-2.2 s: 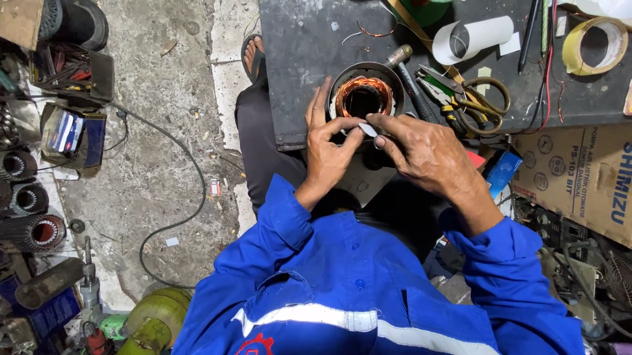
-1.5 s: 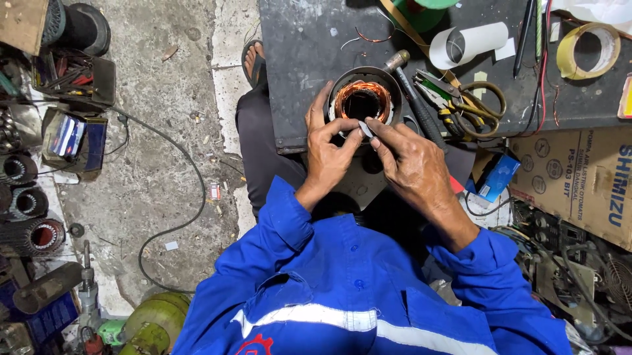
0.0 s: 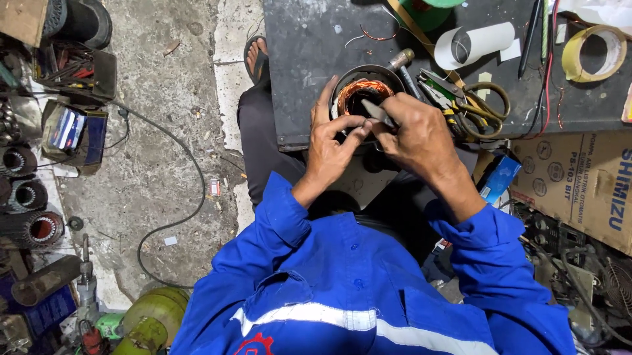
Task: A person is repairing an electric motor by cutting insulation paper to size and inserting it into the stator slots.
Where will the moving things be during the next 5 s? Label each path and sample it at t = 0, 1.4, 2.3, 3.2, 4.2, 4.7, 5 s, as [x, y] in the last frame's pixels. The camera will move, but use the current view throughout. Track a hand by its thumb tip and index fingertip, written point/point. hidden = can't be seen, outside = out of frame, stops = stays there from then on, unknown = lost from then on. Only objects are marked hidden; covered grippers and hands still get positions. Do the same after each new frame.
red-handled cutting blade: [387, 119] [413, 133] [420, 150] hidden [413, 140] [404, 126] [399, 165]
right hand: [377, 122]/[384, 122] [402, 132]/[387, 114] [380, 141]/[369, 123] [399, 124]/[384, 101] [388, 137]/[385, 125] [404, 126]/[388, 126] [378, 136]/[372, 126]

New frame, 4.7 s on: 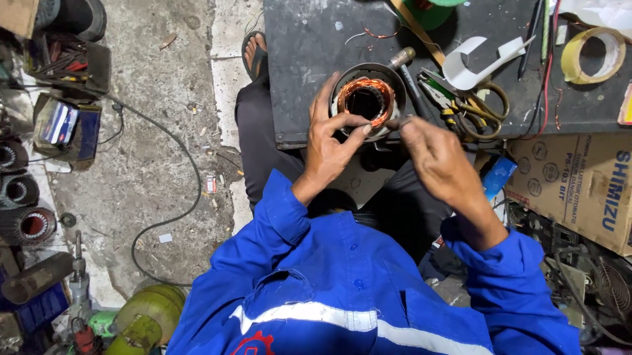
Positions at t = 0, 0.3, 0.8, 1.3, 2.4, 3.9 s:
red-handled cutting blade: [405, 126] [399, 165] [395, 165] [410, 153] [409, 156] [406, 145]
right hand: [405, 127]/[389, 126] [379, 136]/[373, 125] [377, 136]/[373, 123] [404, 119]/[398, 102] [400, 121]/[393, 103] [370, 136]/[376, 134]

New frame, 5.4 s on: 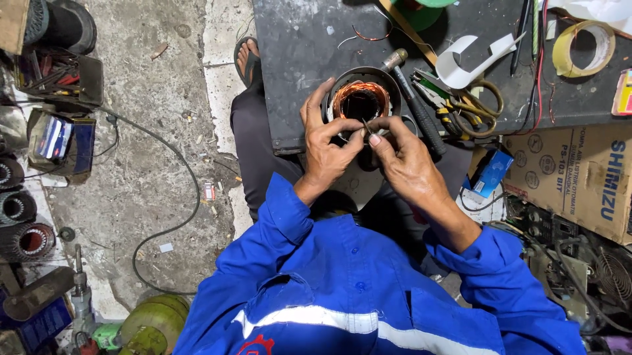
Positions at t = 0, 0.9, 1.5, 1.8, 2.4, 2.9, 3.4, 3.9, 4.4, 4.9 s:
red-handled cutting blade: [391, 164] [388, 158] [403, 143] [411, 148] [419, 141] [398, 162] [397, 162] [390, 159] [412, 155] [389, 158]
right hand: [373, 135]/[366, 127] [370, 137]/[367, 128] [375, 124]/[380, 115] [376, 140]/[375, 143] [408, 129]/[398, 142] [376, 133]/[368, 128] [367, 136]/[366, 130] [367, 137]/[367, 129] [389, 135]/[389, 121] [368, 139]/[369, 128]

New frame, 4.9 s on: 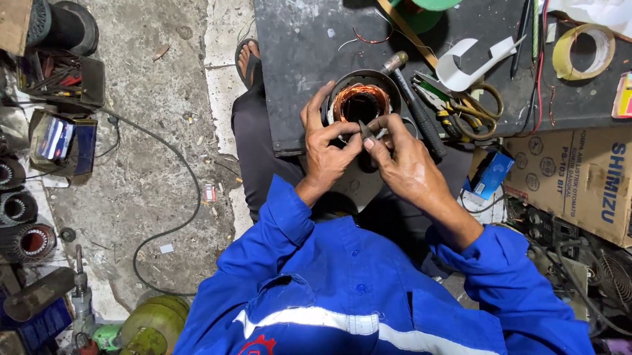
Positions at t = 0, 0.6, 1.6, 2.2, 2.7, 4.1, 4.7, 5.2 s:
red-handled cutting blade: [389, 160] [429, 146] [419, 142] [412, 154] [416, 134] [391, 160] [416, 160] [388, 159]
right hand: [367, 141]/[368, 130] [419, 123]/[419, 103] [403, 122]/[402, 110] [380, 147]/[375, 145] [383, 127]/[389, 121] [370, 135]/[368, 129] [393, 134]/[390, 122] [367, 137]/[369, 131]

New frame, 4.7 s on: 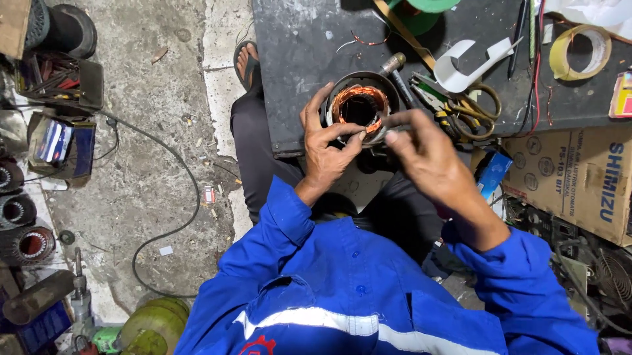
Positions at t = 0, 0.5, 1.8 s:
red-handled cutting blade: [415, 161] [387, 161] [422, 143]
right hand: [391, 135]/[388, 124] [366, 138]/[367, 133] [407, 116]/[406, 95]

